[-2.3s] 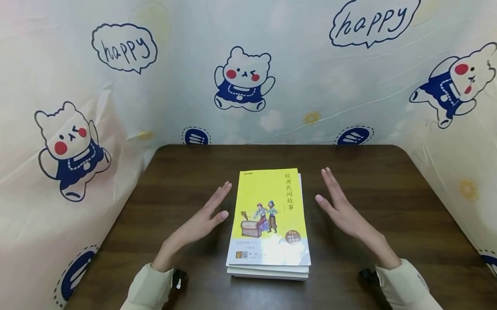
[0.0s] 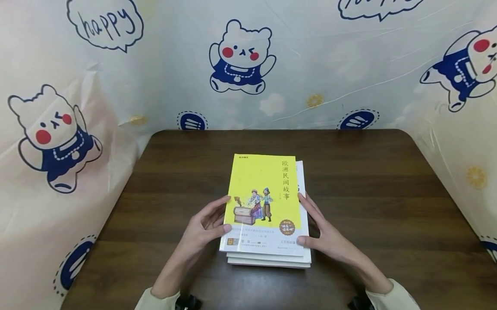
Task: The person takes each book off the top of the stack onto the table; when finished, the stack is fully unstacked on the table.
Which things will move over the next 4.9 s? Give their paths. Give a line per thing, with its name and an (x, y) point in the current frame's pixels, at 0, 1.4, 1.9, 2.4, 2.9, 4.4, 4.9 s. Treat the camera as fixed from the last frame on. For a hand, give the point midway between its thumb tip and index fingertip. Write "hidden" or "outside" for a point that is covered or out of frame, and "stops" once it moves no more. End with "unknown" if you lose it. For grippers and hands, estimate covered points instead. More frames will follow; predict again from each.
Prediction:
yellow book: (262, 202) (263, 204) (263, 203) (263, 203) (262, 203) (220, 179) (195, 165)
left hand: (223, 212) (225, 218) (225, 218) (225, 217) (222, 217) (180, 189) (153, 177)

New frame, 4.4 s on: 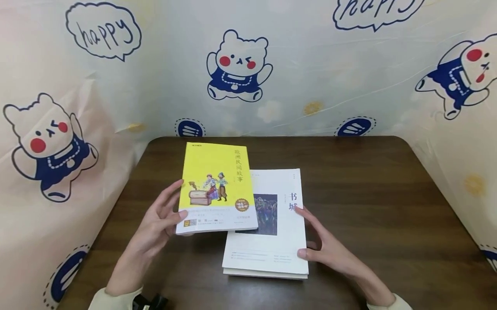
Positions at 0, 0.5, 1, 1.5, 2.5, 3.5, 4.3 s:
yellow book: (217, 187) (191, 173) (176, 160) (175, 156) hidden (186, 158) (186, 158)
left hand: (176, 197) (149, 185) (142, 165) (148, 157) unknown

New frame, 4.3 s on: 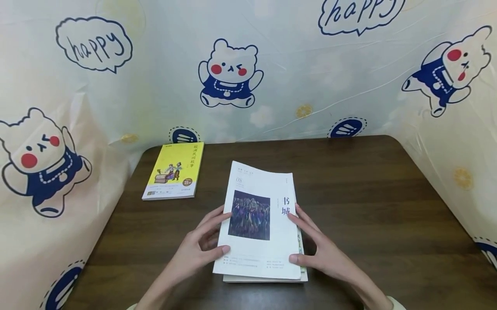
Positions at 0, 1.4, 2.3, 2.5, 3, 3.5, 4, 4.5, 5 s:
white book with dark picture: (259, 219) (240, 216) (214, 183) (211, 174) (205, 152) (213, 148) (220, 158) (223, 165) (223, 165)
left hand: (224, 231) (199, 225) (174, 193) (172, 184) (171, 159) (184, 151) (192, 159) (195, 170) (197, 173)

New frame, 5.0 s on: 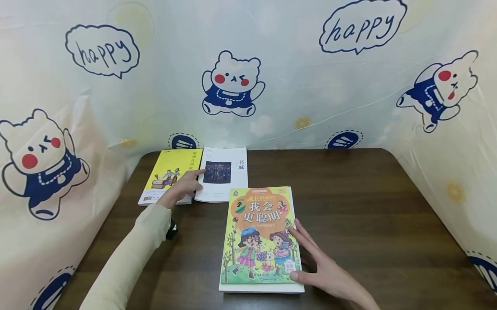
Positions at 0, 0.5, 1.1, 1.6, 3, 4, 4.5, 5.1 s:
colorful cartoon children's book: (259, 234) (259, 234) (259, 234) (262, 233) (277, 235) (291, 243) (297, 231) (294, 178)
left hand: (195, 180) (203, 183) (220, 229) (226, 239) (234, 249) (226, 246) stops
right hand: (282, 249) (283, 249) (283, 247) (285, 246) (300, 245) (311, 234) (317, 226) (311, 175)

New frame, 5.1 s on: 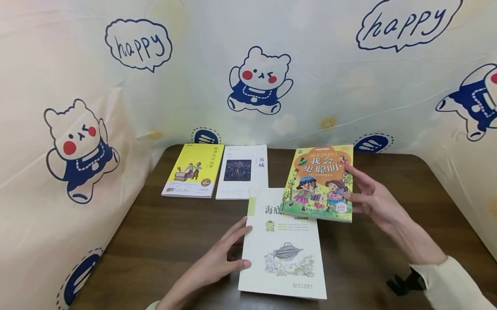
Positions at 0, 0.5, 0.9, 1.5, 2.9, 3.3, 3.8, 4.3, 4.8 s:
colorful cartoon children's book: (320, 181) (308, 166) (306, 163) (292, 165) (292, 171) stops
white book with submarine drawing: (283, 243) (283, 243) (283, 243) (283, 243) (283, 243) (283, 243) (283, 243) (300, 242) (311, 245)
right hand: (339, 179) (324, 163) (313, 157) (303, 162) (325, 162) (303, 217) (299, 239) (301, 241) (307, 244)

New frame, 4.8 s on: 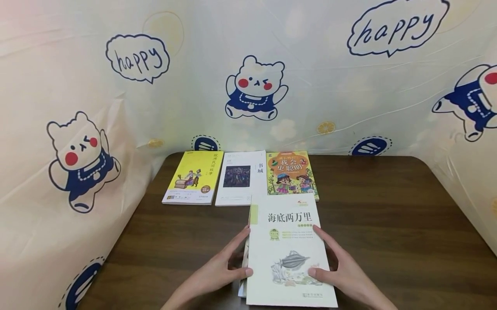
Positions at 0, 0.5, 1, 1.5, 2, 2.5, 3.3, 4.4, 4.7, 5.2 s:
white book with submarine drawing: (289, 246) (298, 254) (305, 262) (308, 270) (322, 263) (339, 253) (370, 204) (346, 175) (345, 175) (341, 176)
left hand: (244, 248) (246, 252) (247, 257) stops
right hand: (304, 248) (312, 252) (323, 261) (334, 270) (348, 268) (367, 253) (392, 202) (360, 173) (359, 173) (355, 177)

